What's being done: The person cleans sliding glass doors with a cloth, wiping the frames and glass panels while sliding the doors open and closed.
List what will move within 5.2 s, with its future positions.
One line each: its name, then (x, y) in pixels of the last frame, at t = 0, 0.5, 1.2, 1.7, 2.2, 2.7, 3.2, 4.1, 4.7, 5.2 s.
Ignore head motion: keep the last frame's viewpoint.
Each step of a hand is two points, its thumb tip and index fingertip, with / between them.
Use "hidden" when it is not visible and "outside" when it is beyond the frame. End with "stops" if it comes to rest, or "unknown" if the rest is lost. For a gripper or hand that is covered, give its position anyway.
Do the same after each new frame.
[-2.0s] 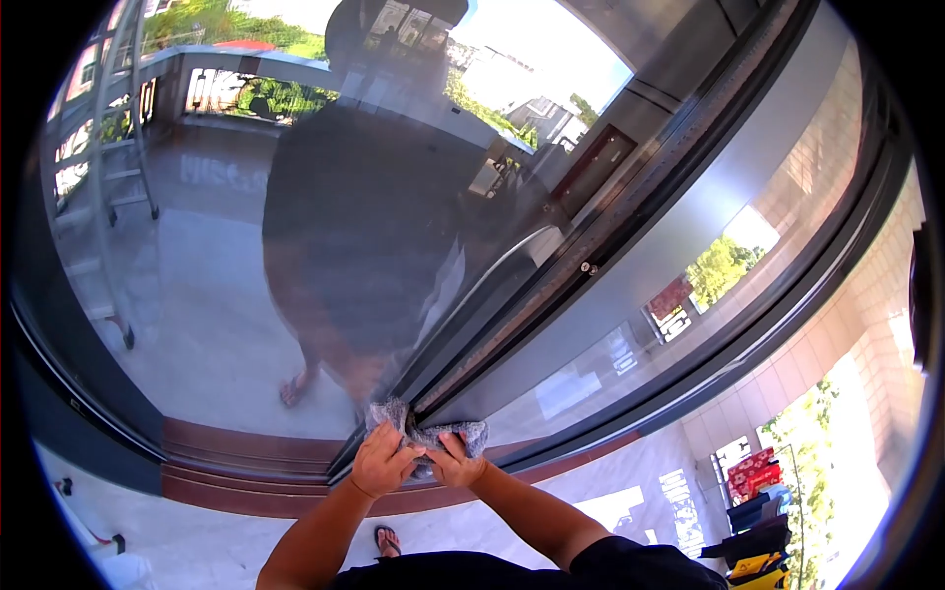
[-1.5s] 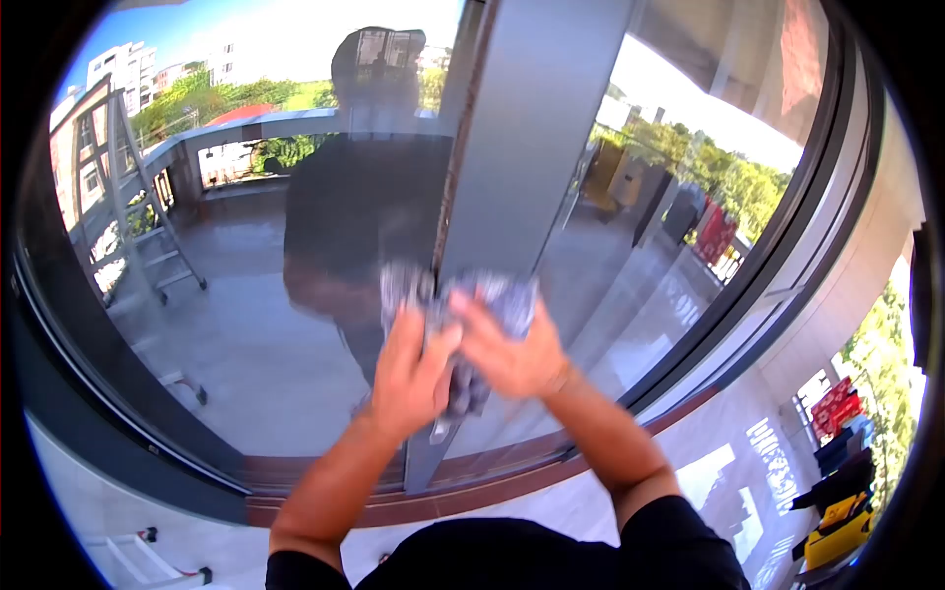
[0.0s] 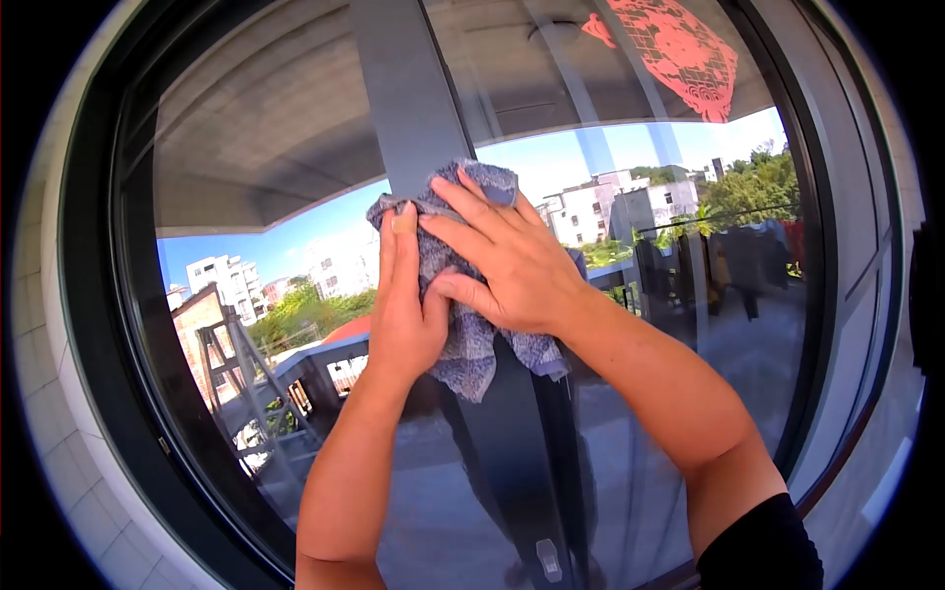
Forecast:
gray-purple cleaning cloth: (461, 273) (430, 156) (431, 156) (403, 96) (397, 65) (377, 46) (372, 33) (365, 13) (409, 39) (454, 71)
gray-framed sliding glass door: (635, 280) (635, 280) (631, 274) (624, 272) (630, 278) (614, 266) (619, 257) (629, 239) (625, 252) (623, 262)
left hand: (436, 273)/(409, 211) (430, 204)/(380, 125) (516, 423)/(443, 382) (508, 421)/(446, 384) (501, 412)/(451, 382) (503, 420)/(455, 387) unknown
right hand: (443, 284)/(438, 218) (400, 135)/(408, 90) (372, 178)/(388, 102) (355, 99)/(372, 46) (352, 70)/(365, 32) (347, 29)/(361, 14) unknown

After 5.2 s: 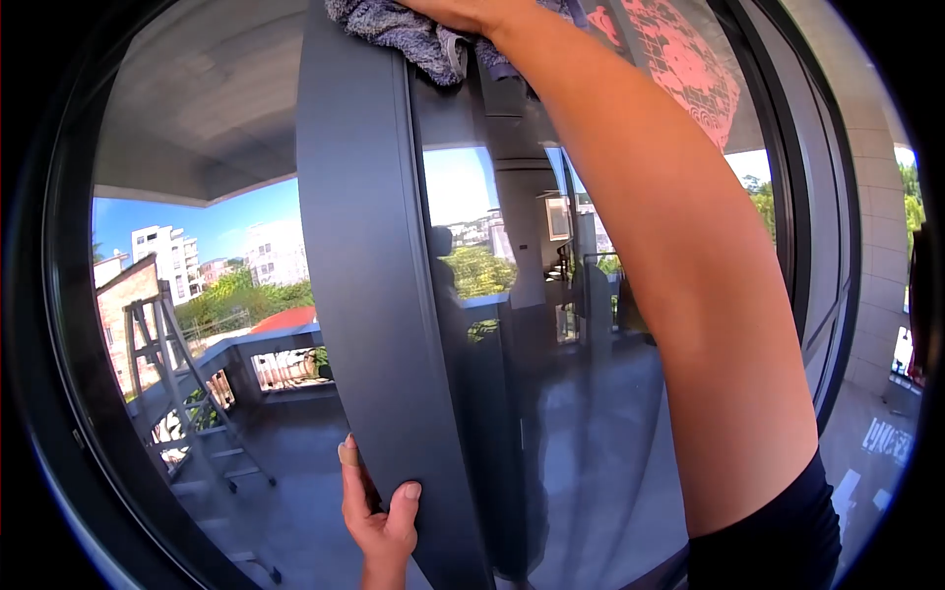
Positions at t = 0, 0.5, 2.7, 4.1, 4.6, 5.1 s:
gray-purple cleaning cloth: (436, 32) (488, 207) hidden hidden hidden hidden
gray-framed sliding glass door: (591, 295) (590, 352) hidden hidden hidden hidden
left hand: (409, 482)/(349, 436) (382, 484)/(334, 452) unknown
right hand: outside (436, 136)/(458, 107) unknown

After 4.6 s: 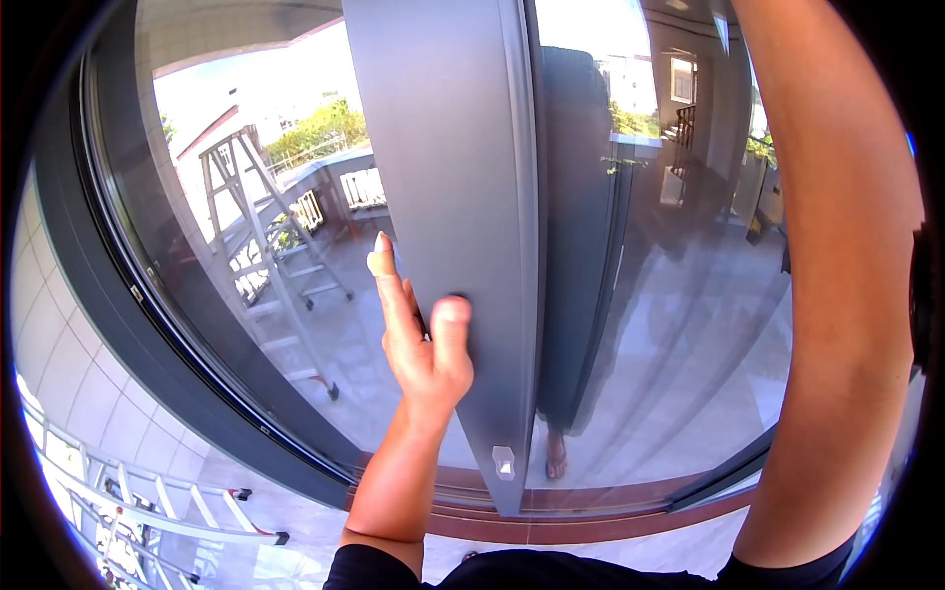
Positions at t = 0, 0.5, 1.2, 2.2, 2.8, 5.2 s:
gray-purple cleaning cloth: hidden hidden hidden (719, 33) (653, 420) (546, 103)
gray-framed sliding glass door: hidden hidden (703, 161) (852, 166) (852, 166) (627, 362)

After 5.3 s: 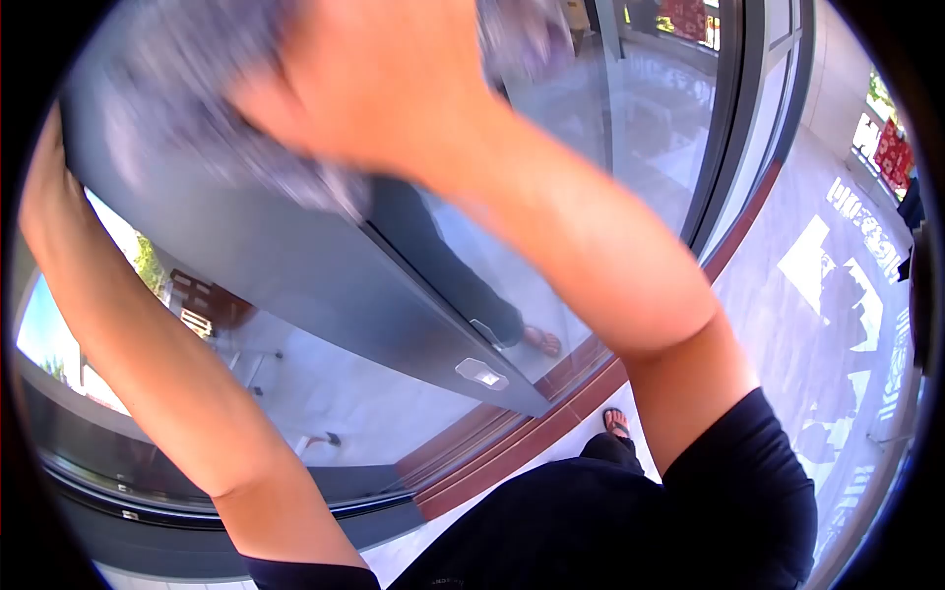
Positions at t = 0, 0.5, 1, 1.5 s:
gray-purple cleaning cloth: (281, 88) (521, 351) (248, 132) (505, 338)
gray-framed sliding glass door: (495, 251) (508, 152) (558, 146) (477, 137)
right hand: (276, 65)/outside (519, 367)/(507, 352) unknown

